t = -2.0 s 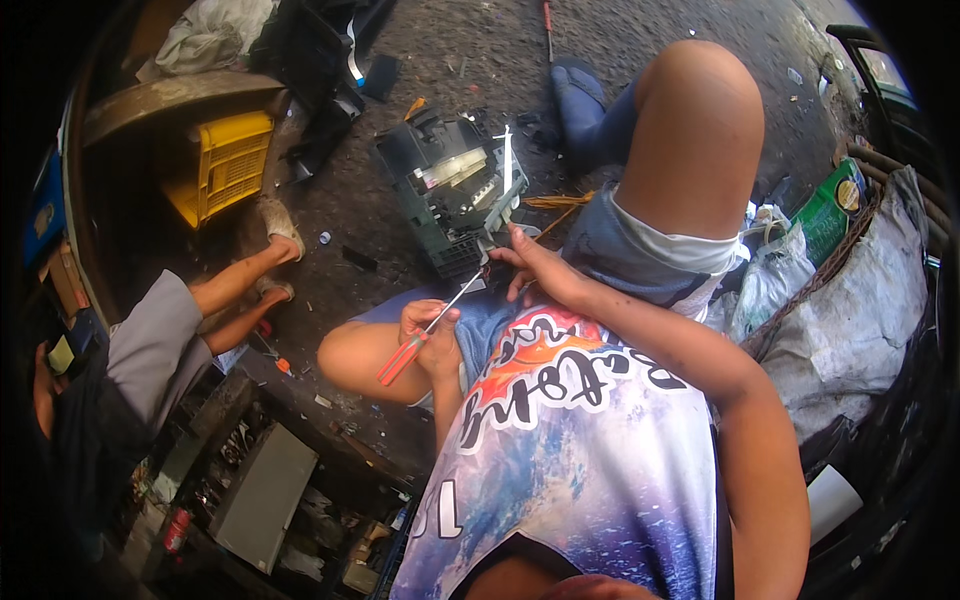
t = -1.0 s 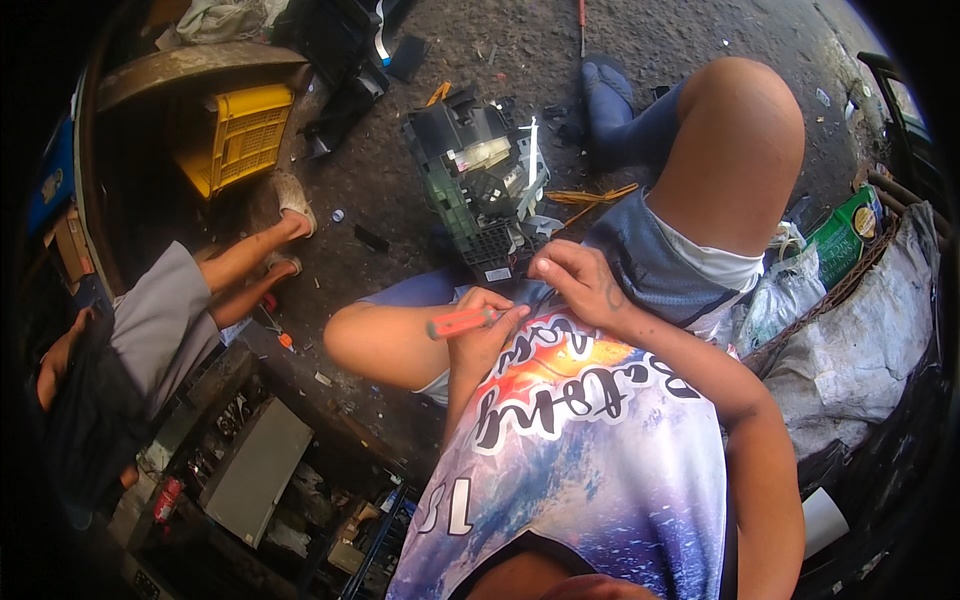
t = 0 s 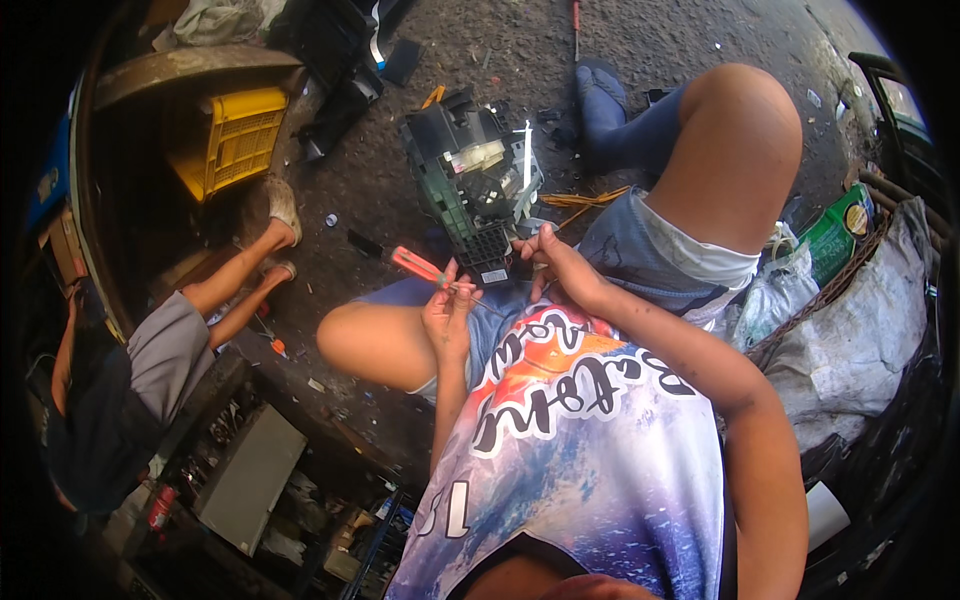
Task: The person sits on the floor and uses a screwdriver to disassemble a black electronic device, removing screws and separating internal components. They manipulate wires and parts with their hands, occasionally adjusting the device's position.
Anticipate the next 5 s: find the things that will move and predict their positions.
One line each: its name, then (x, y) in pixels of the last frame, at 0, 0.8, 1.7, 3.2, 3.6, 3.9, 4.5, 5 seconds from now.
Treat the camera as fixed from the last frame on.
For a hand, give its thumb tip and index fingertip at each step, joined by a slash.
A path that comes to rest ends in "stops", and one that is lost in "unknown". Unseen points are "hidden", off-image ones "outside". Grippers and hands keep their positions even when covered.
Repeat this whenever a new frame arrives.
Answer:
black printer mechanism: (471, 183) (467, 183) (466, 187) (448, 184) stops
orange-handled screwdriver: (432, 273) (432, 278) (430, 284) (444, 268) (445, 268) (441, 270) (421, 316) (462, 316)
left hand: (461, 285)/(466, 286) (464, 291)/(470, 291) (462, 289)/(461, 284) (463, 287)/(462, 290) (460, 285)/(461, 285) (457, 286)/(460, 283) (435, 299)/(429, 300) (464, 289)/(466, 296)
right hand: (545, 223)/(526, 260) (543, 225)/(521, 261) (519, 255)/(512, 234) (484, 272)/(462, 261) (485, 269)/(461, 254) (483, 266)/(463, 252) stops

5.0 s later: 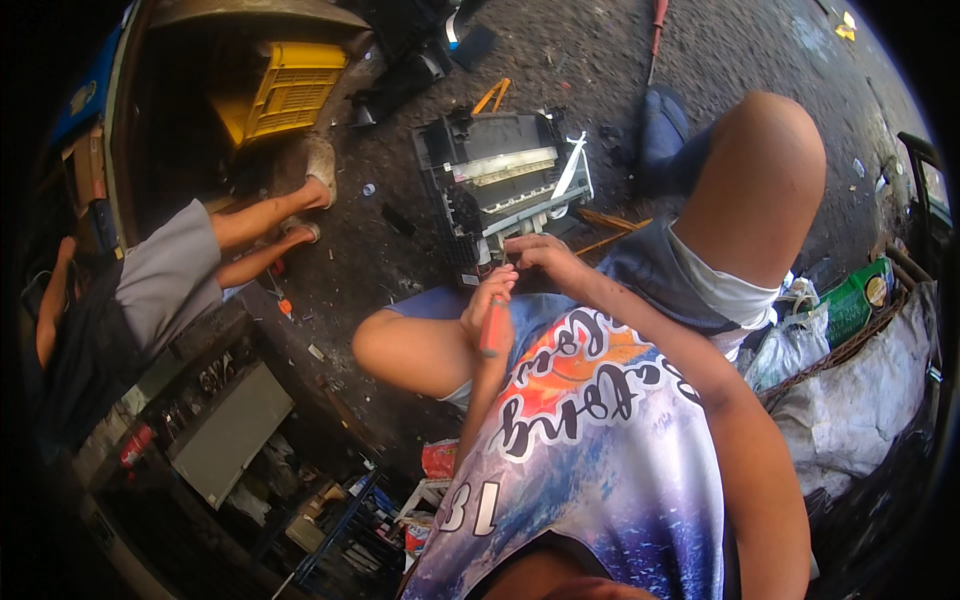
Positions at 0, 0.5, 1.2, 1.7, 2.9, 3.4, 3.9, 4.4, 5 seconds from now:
black printer mechanism: (502, 181) (504, 183) (502, 184) (500, 183) (504, 185) (472, 188) (472, 188) (470, 183) (470, 167)
orange-handled screwdriver: (497, 312) (513, 313) (521, 304) (519, 320) (441, 343) (495, 307) (575, 263) (592, 257) (615, 200)
left hand: (503, 286)/(505, 293) (508, 299)/(513, 297) (515, 292)/(518, 287) (516, 304)/(516, 296) (449, 314)/(453, 321) (492, 302)/(493, 298) (561, 273)/(560, 259) (541, 233)/(514, 221) (501, 233)/(496, 220)
right hand: (521, 264)/(504, 251) (531, 264)/(507, 252) (528, 264)/(505, 253) (527, 262)/(506, 253) (532, 263)/(512, 238) (530, 239)/(518, 247) (582, 292)/(590, 281) (601, 268)/(601, 269) (605, 227)/(607, 222)

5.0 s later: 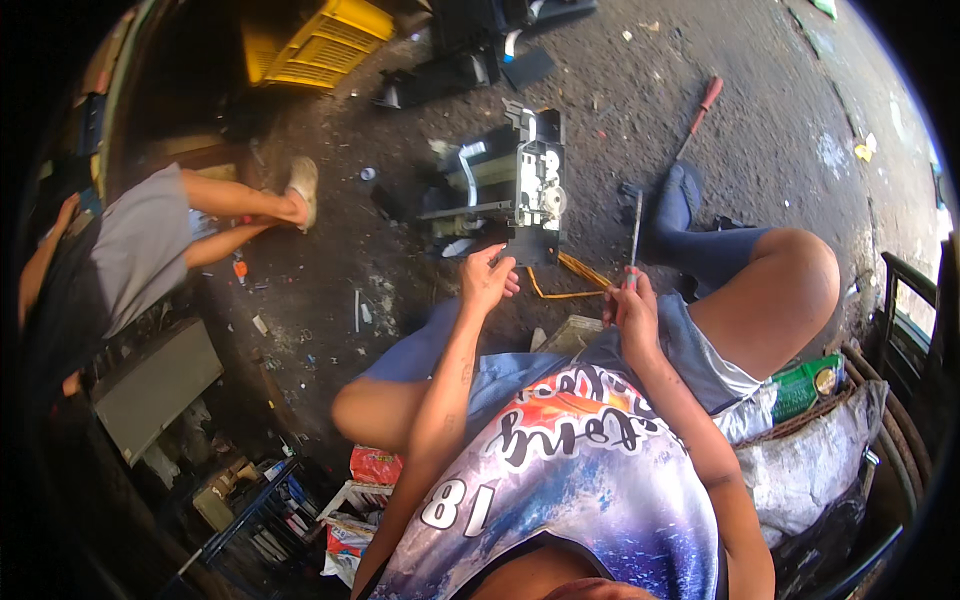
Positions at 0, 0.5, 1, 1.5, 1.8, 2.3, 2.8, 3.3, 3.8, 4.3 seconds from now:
black printer mechanism: (502, 187) (562, 254) (570, 264) (562, 262) (559, 266) (569, 260) (568, 260) (566, 261) (574, 258) (577, 259)
orange-handled screwdriver: (633, 262) (637, 267) (628, 273) (635, 273) (654, 278) (660, 355) (645, 348) (644, 351) (645, 343) (646, 338)
left hand: (510, 260)/(504, 245) (550, 339)/(557, 324) (541, 327)/(525, 318) (555, 290)/(550, 284) (547, 294)/(542, 295) (564, 285)/(559, 280) (564, 285)/(559, 282) (565, 287)/(560, 283) (573, 286)/(568, 279) (581, 288)/(574, 279)
right hand: (617, 284)/(619, 280) (614, 276)/(615, 277) (610, 280)/(613, 285) (622, 275)/(615, 286) (640, 283)/(638, 290) (667, 370)/(671, 355) (653, 365)/(657, 351) (654, 366)/(656, 354) (651, 348)/(661, 352) (660, 369)/(651, 351)

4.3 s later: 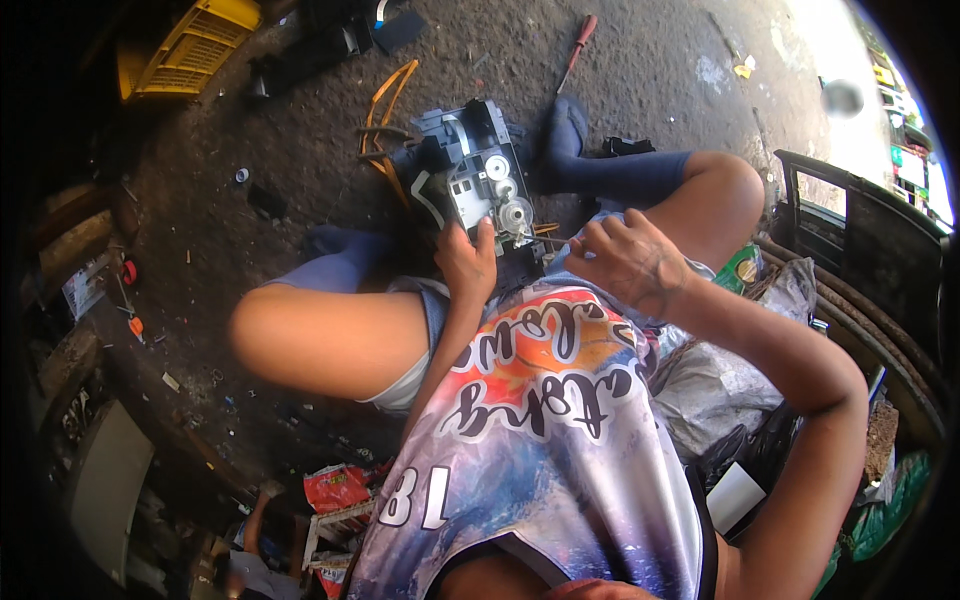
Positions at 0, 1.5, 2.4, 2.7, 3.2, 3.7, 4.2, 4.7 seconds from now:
black printer mechanism: (477, 186) (457, 178) (450, 177) (449, 184) (456, 182) (457, 192) stops
orange-handled screwdriver: (570, 243) (549, 219) (603, 156) (622, 134) (612, 155) (568, 203) (558, 208) (558, 206)
left hand: (486, 219)/(475, 215) (519, 230)/(502, 223) (509, 226)/(486, 213) (480, 226)/(486, 215) (472, 235)/(483, 219) (467, 234)/(475, 190) (459, 237)/(461, 195) (461, 238)/(462, 196)
right hand: (594, 271)/(579, 254) (552, 232)/(558, 216) (538, 209)/(531, 178) (645, 144)/(647, 126) (643, 168)/(644, 149) (575, 214)/(584, 198) (566, 220)/(575, 203) (567, 217)/(576, 201)

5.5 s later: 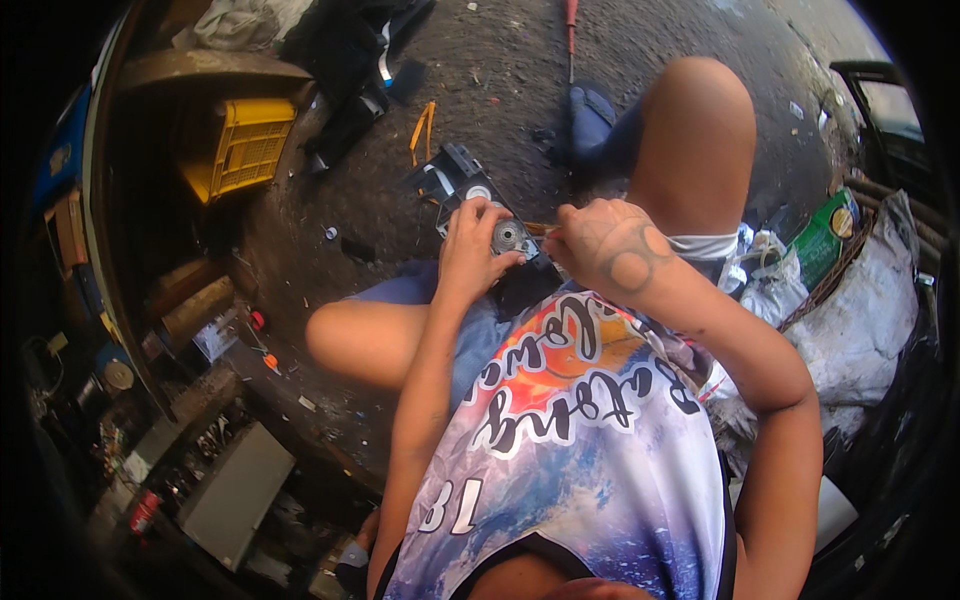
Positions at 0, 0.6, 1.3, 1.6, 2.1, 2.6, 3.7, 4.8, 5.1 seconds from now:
black printer mechanism: (483, 217) (497, 202) (495, 201) (495, 201) (494, 199) (499, 205) (489, 196) (483, 208) (483, 203)
orange-handled screwdriver: (547, 235) (573, 246) (607, 238) (600, 246) (623, 238) (604, 252) (571, 240) (540, 234) (560, 236)
left hand: (519, 260)/(507, 217) (551, 255)/(540, 212) (558, 253)/(545, 214) (558, 256)/(546, 216) (558, 251)/(544, 212) (556, 263)/(541, 225) (569, 237)/(573, 230) (561, 242)/(559, 221) (561, 235)/(556, 228)
right hand: (556, 245)/(576, 241) (612, 269)/(597, 243) (610, 234)/(630, 241) (630, 260)/(626, 239) (614, 221)/(622, 238) (609, 251)/(619, 261) (601, 261)/(586, 242) (586, 241)/(540, 233) (580, 247)/(537, 190)

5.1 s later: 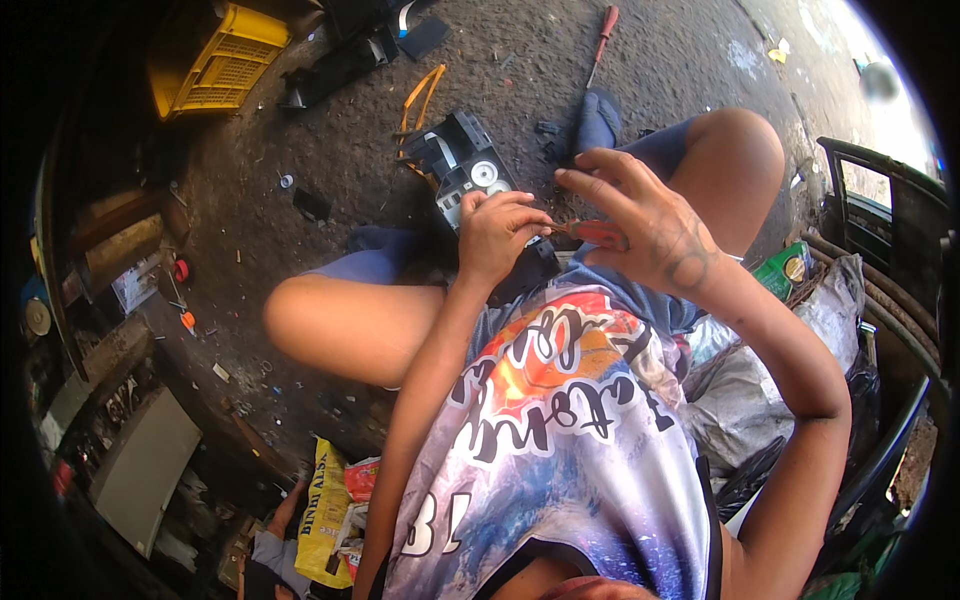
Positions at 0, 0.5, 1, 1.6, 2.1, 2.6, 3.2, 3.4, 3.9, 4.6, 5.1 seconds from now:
black printer mechanism: (473, 180) (473, 183) (472, 185) (472, 185) (470, 188) (450, 215) (452, 213) (446, 213) (433, 219) stops
orange-handled screwdriver: (576, 229) (577, 214) (574, 231) (579, 229) (628, 225) (570, 245) (552, 280) (541, 291) (523, 269) (535, 242) (525, 247)
left hand: (547, 230)/(543, 222) (549, 239)/(546, 207) (544, 232)/(540, 223) (544, 241)/(541, 207) (531, 246)/(532, 209) (492, 269)/(478, 232) (487, 269)/(469, 231) (476, 265)/(452, 228) (455, 267)/(422, 236) (450, 268)/(418, 244) (456, 267)/(426, 245)
right hand: (590, 245)/(568, 176) (603, 227)/(593, 211) (588, 241)/(571, 201) (604, 243)/(591, 230) (644, 232)/(633, 217) (597, 243)/(592, 237) (562, 302)/(568, 276) (551, 316)/(561, 296) (531, 276)/(541, 282) (549, 250)/(558, 246) (536, 257)/(554, 251)

